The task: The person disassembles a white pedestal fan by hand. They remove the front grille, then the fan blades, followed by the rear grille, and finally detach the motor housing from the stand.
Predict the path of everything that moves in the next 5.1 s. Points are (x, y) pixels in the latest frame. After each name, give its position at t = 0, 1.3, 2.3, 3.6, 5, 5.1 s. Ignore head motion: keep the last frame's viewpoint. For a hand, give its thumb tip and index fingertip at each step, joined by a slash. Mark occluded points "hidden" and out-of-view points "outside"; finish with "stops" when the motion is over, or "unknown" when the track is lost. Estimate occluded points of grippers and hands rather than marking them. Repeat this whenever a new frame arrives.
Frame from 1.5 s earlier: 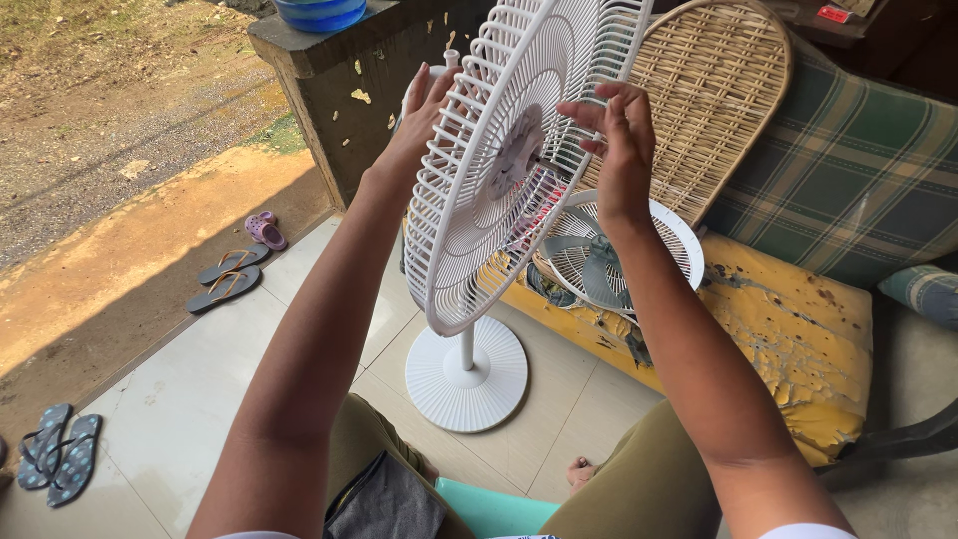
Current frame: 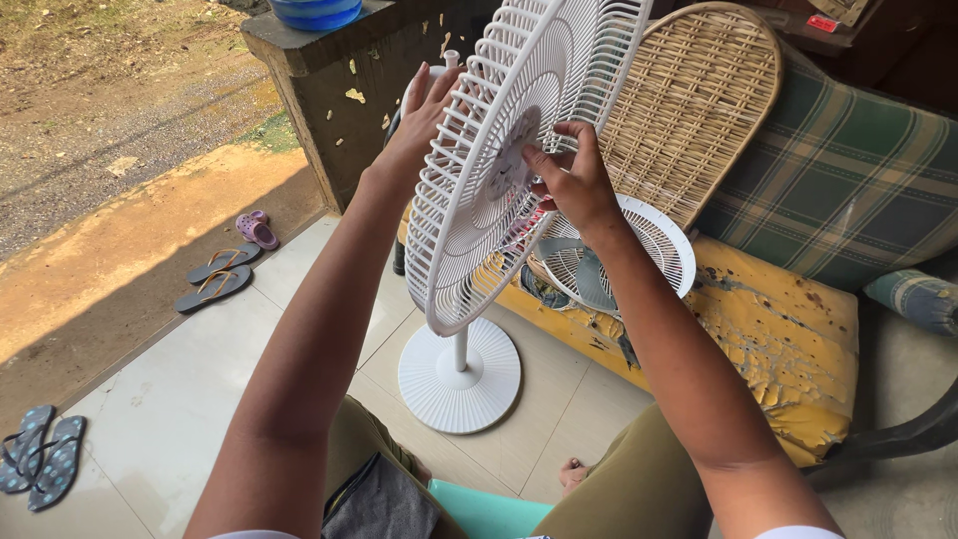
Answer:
white rear fan grille: (513, 153) (513, 153) (513, 153) (501, 162) (654, 212) (713, 216)
white plastic grille nut: (536, 162) (647, 212) hidden (644, 297) stops
white fan stand with round base: (461, 353) (471, 346) (481, 316) (463, 342) (459, 319) (461, 319)
left hand: (473, 137)/(487, 88) (476, 366)/(461, 344) (590, 318)/(584, 283) (427, 291)/(421, 266) (477, 205)/(452, 164) (477, 208)/(451, 164)
right hand: (532, 153)/(555, 134) (646, 209)/(658, 197) (628, 321)/(639, 315) (565, 194)/(572, 173) (541, 250)/(535, 237) (561, 251)/(557, 238)

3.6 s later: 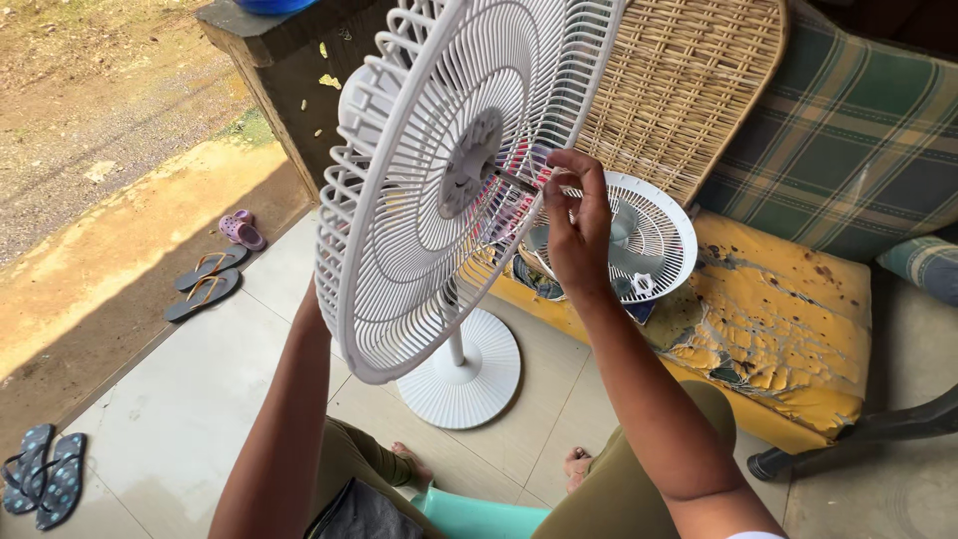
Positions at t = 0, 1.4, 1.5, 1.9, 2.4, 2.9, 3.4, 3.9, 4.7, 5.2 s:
white rear fan grille: (472, 165) (653, 198) (719, 200) (696, 139) (781, 214) (804, 299) (796, 315) stops
white fan stand with round base: (455, 341) (450, 317) stops
white power cord with plug: hidden (421, 201) (421, 201) (421, 201) (421, 201) (421, 201) (421, 201) (421, 201) (442, 190) (596, 273)
left hand: (409, 298)/(402, 270) (457, 201)/(427, 157) (458, 204)/(425, 157) (440, 211)/(398, 169) (549, 270)/(557, 250) (657, 310)/(673, 288) (670, 322)/(689, 305) (562, 343)/(570, 324) (444, 208)/(450, 190) (443, 218)/(403, 185)
right hand: (550, 190)/(558, 165) (531, 243)/(525, 228) (553, 242)/(550, 227) (689, 261)/(687, 245) (865, 318)/(843, 299) (846, 386)/(820, 370) (812, 386)/(781, 372) (724, 285)/(754, 284) (448, 268)/(432, 227) (606, 214)/(592, 199)

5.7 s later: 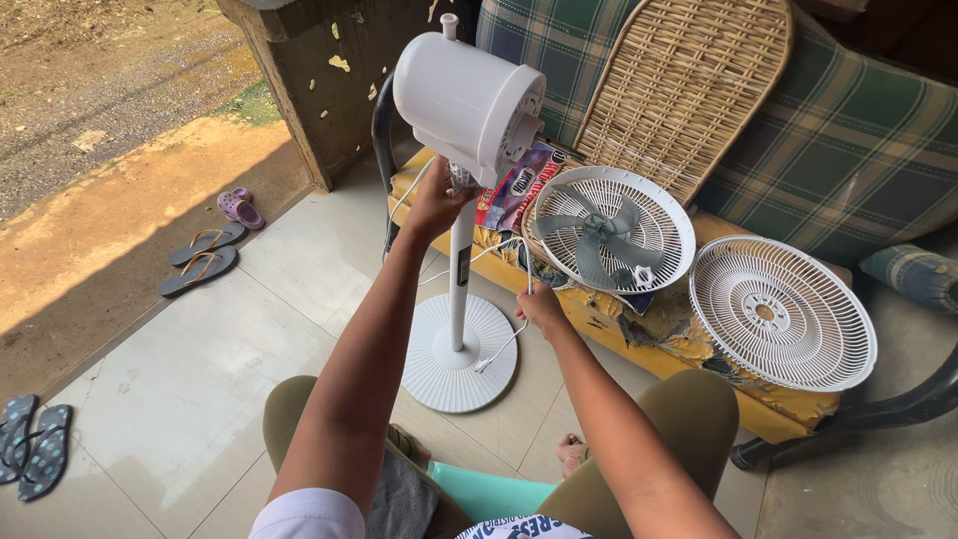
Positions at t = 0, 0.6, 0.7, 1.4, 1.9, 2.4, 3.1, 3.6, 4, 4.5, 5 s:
white fan motor housing: (469, 105) (491, 111) (506, 109) (539, 109) (536, 94) (505, 106) (437, 108) (447, 104) (408, 113) (425, 121) (420, 114)
white fan stand with round base: (458, 307) (450, 326) (461, 345) (468, 338) (465, 325) (472, 315) (494, 325) (468, 325) (459, 324) stops
white power cord with plug: (525, 262) (538, 251) (532, 240) (444, 267) (430, 304) (526, 298) (528, 284) (503, 272) (497, 303) stops
left hand: (479, 191)/(467, 152) (490, 193)/(424, 156) (499, 192)/(420, 160) (537, 230)/(446, 188) (463, 207)/(451, 173) (510, 229)/(501, 203) (497, 199)/(461, 189) (489, 187)/(462, 185) (467, 194)/(450, 197) (466, 231)/(442, 187) (444, 221)/(425, 166)
right hand: (521, 296)/(521, 297) (531, 289)/(534, 291) (528, 281)/(533, 273) (476, 229)/(479, 222) (477, 246)/(477, 234) (485, 268)/(479, 253) (524, 276)/(517, 276) (537, 197)/(526, 210) (454, 187)/(464, 200) (471, 190)/(473, 202) (461, 188)/(471, 200)

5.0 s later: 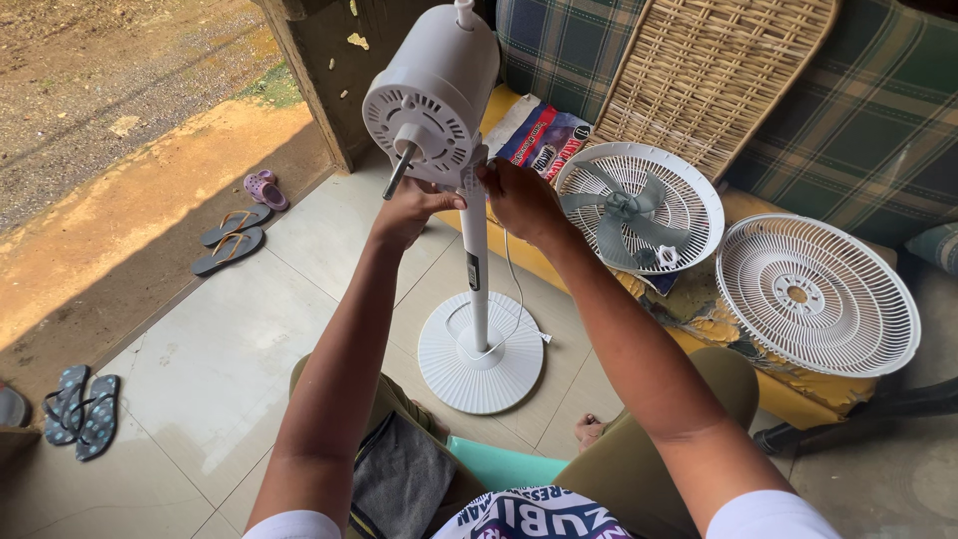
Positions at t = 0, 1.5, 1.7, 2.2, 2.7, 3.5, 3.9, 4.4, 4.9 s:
left hand: (461, 202)/(443, 147) (450, 166)/(446, 139) (453, 166)/(450, 140) (452, 172)/(447, 139) (452, 169)/(448, 141) stops
right hand: (478, 168)/(489, 181) (483, 178)/(500, 180) (493, 168)/(491, 204) (520, 167)/(523, 167) (504, 179)/(513, 177) (496, 183)/(508, 159) (489, 190)/(499, 168) (493, 185)/(509, 169) (505, 181)/(512, 171)

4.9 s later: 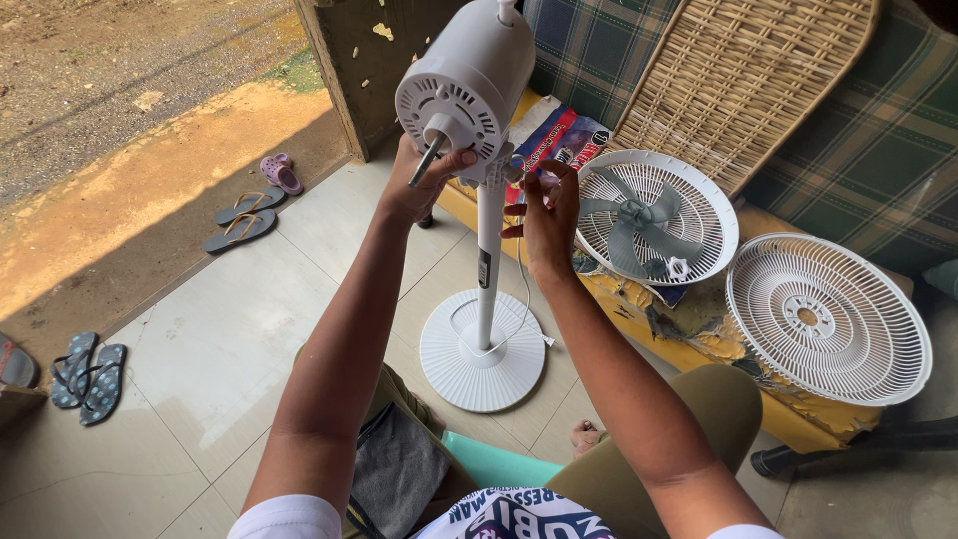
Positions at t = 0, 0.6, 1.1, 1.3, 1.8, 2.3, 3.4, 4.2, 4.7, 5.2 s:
right hand: (525, 179)/(532, 170) (513, 179)/(521, 169) (509, 175)/(514, 176) (508, 185)/(514, 178) (503, 177)/(513, 174) (508, 186)/(525, 160) (506, 187)/(512, 180) (508, 188)/(519, 171) (507, 189)/(532, 171) (518, 177)/(519, 183)

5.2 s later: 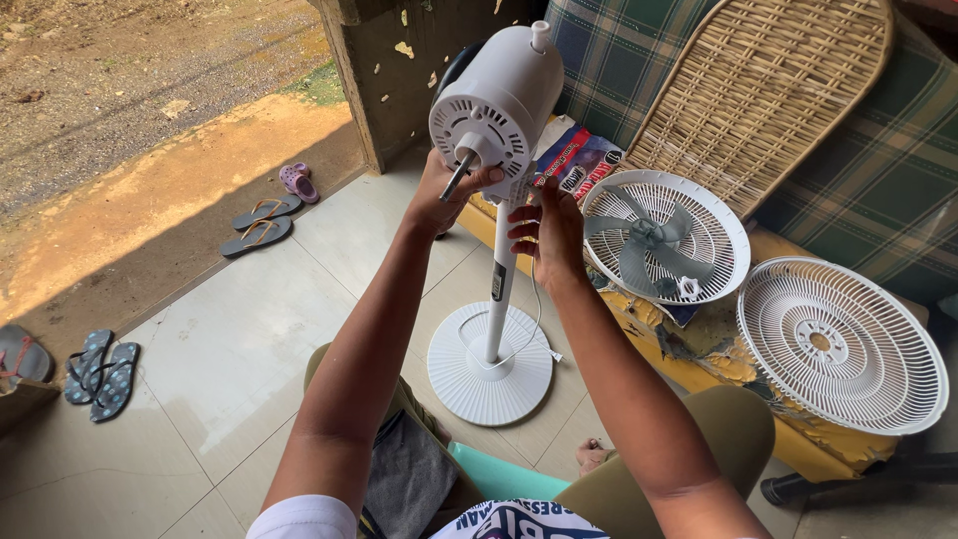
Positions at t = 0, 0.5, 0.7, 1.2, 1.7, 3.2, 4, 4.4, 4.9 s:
white fan motor housing: (497, 105) (497, 103) (495, 102) (491, 109) (489, 108) (469, 121) (443, 127) (443, 130) (434, 132)
metal bolt with grey knob: (537, 189) (535, 193) (541, 195) (574, 208) hidden hidden hidden hidden hidden
left hand: (497, 176)/(495, 148) (498, 175)/(496, 147) (497, 175)/(495, 147) (488, 171)/(485, 146) (483, 172)/(482, 148) (497, 202)/(450, 165) (483, 199)/(429, 171) (481, 203)/(429, 176) (474, 203)/(418, 178)
right hand: (538, 188)/(539, 194) (530, 202)/(534, 195) (540, 206)/(541, 200) (580, 218)/(582, 211) (571, 171)/(552, 145) (494, 214)/(509, 141) (480, 202)/(510, 151) stops

